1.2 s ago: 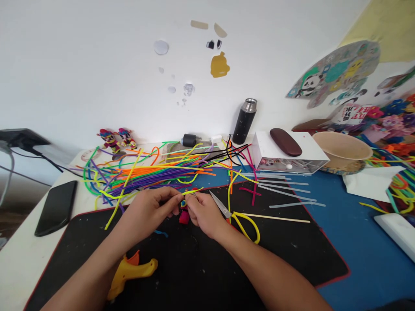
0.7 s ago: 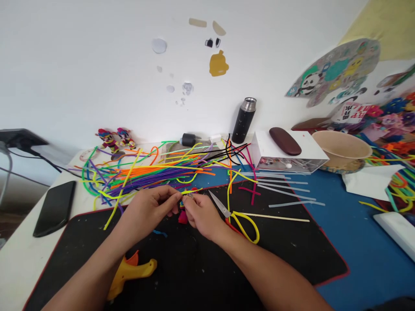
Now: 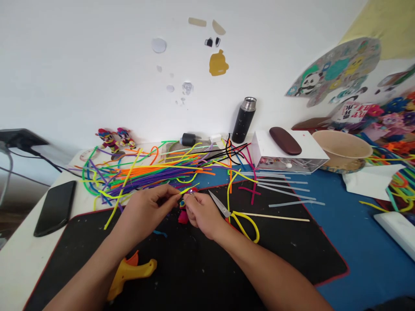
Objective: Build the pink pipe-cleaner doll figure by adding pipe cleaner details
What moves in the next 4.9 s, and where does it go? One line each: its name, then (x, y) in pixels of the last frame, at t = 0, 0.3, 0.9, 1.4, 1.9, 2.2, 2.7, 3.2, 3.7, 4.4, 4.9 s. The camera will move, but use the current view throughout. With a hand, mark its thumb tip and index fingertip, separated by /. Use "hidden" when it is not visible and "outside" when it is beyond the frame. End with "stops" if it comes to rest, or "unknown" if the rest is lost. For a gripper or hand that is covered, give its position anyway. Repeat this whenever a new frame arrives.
short yellow pipe cleaner: (189, 189) (189, 189) (189, 190) (189, 192) (189, 191) (188, 191) (188, 193) (173, 180) (178, 181) (182, 185) (185, 189)
pink lighter: (191, 194) (191, 194) (190, 195) (190, 193) (191, 193) (191, 192) (189, 196) (188, 196) (207, 178) hidden hidden
left hand: (180, 196)/(181, 200) (180, 197)/(181, 199) (179, 196)/(181, 197) (178, 198)/(181, 199) (177, 196)/(179, 197) (177, 196)/(179, 196) (177, 196)/(179, 197) (165, 185)/(168, 184) (169, 186)/(171, 187) (174, 189)/(177, 193) (176, 192)/(179, 195)
right hand: (179, 194)/(191, 209) (178, 194)/(192, 209) (177, 194)/(191, 209) (179, 194)/(191, 208) (179, 193)/(192, 207) (180, 192)/(191, 207) (176, 196)/(189, 210) (179, 194)/(188, 206) (202, 178)/(200, 178) (204, 181)/(204, 178) (194, 183)/(193, 184)

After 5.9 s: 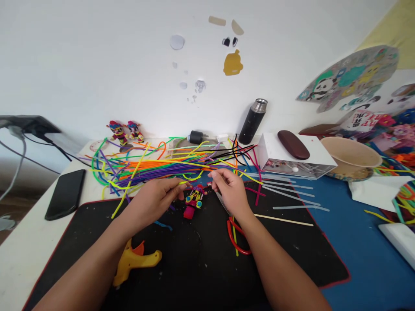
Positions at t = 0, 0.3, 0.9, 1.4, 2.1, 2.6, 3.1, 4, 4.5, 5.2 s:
scissors with red and yellow handles: (233, 231) (233, 231) (233, 231) (234, 221) (234, 220) (238, 221) (233, 226) (195, 216) (200, 214) (193, 223)
short yellow pipe cleaner: (186, 182) (181, 175) (176, 174) (178, 176) (180, 178) (181, 179) (186, 181) (189, 178) (180, 178) (177, 177)
left hand: (185, 186)/(181, 199) (181, 181)/(178, 196) (174, 176)/(170, 190) (176, 183)/(175, 195) (180, 184)/(182, 182) (183, 182)/(179, 191) (188, 187)/(185, 198) (192, 185)/(197, 195) (175, 174)/(171, 190) (174, 175)/(173, 182)
right hand: (211, 172)/(208, 178) (208, 172)/(205, 179) (216, 213)/(217, 217) (236, 234)/(231, 222) (240, 227)/(234, 215) (233, 224)/(236, 224) (230, 225)/(231, 225) (197, 215)/(188, 219) (208, 208)/(193, 208) (193, 221)/(184, 215)

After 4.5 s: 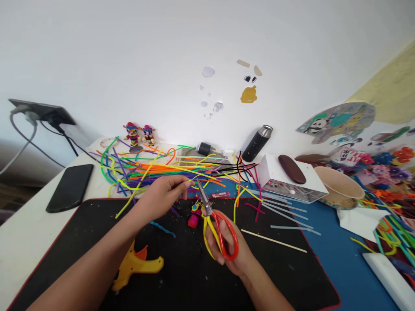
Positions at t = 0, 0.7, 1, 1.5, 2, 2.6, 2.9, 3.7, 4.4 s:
scissors with red and yellow handles: (214, 222) (207, 230) (209, 229) (212, 227) (212, 229) (214, 240) (213, 242) (215, 240) (242, 225)
short yellow pipe cleaner: (195, 187) (192, 185) (194, 191) (198, 195) (198, 196) hidden hidden (202, 204) (188, 188)
left hand: (193, 182)/(185, 197) (190, 183)/(186, 189) (193, 192)/(191, 196) (198, 195)/(196, 200) (196, 197)/(195, 205) (199, 208)/(196, 218) (199, 209)/(195, 219) (199, 202)/(197, 210) (187, 190)/(190, 188)
right hand: (221, 217)/(203, 216) (207, 228)/(193, 222) (204, 227)/(193, 221) (205, 220)/(197, 219) (203, 222)/(196, 222) (207, 232)/(198, 236) (206, 233)/(198, 238) (206, 235)/(200, 235) (239, 229)/(239, 218)

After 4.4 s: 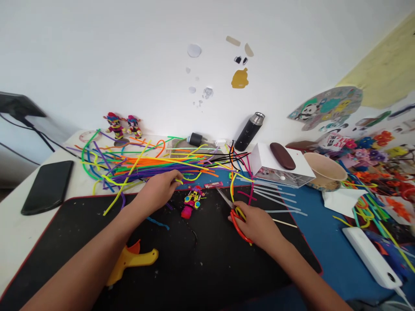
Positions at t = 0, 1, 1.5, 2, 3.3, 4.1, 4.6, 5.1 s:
tiny yellow pipe cleaner snippet: hidden hidden (203, 196) (195, 191) (195, 187) stops
left hand: (178, 182)/(182, 180) (175, 174)/(176, 173) (177, 177)/(179, 177) (196, 193)/(194, 200) (192, 190)/(191, 191) (189, 186)/(189, 188) (186, 188)/(186, 191) (189, 188)/(190, 191)
right hand: (233, 216)/(232, 206) (205, 202)/(204, 195) (205, 199)/(204, 200) (195, 183)/(195, 187) (200, 181)/(199, 187) (195, 185)/(195, 188) stops

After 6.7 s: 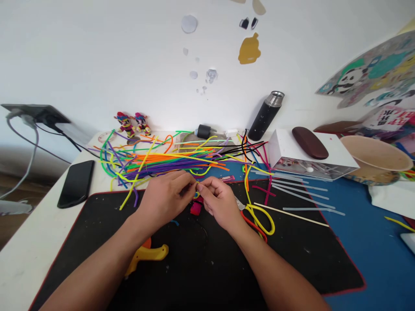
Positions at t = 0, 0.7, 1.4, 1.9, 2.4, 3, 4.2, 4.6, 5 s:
left hand: (193, 184)/(193, 189) (195, 180)/(190, 192) (199, 188)/(191, 194) (203, 182)/(195, 187) (207, 185)/(198, 192) (207, 185)/(198, 192) (206, 186)/(199, 192) stops
right hand: (196, 184)/(200, 193) (198, 183)/(201, 191) (198, 185)/(200, 192) (202, 182)/(205, 192) (201, 182)/(205, 191) (201, 183)/(201, 191) (203, 180)/(203, 185) stops

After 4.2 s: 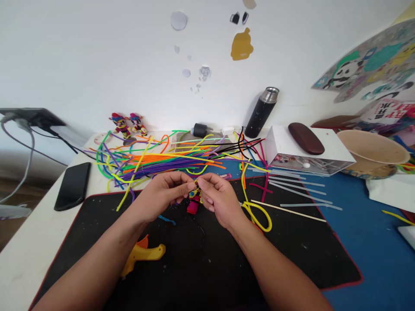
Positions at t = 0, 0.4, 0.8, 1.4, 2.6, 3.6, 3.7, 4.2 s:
left hand: (200, 185)/(194, 191) (199, 185)/(193, 191) (199, 187)/(193, 191) (197, 180)/(189, 190) (197, 186)/(195, 181) (196, 182)/(192, 188) stops

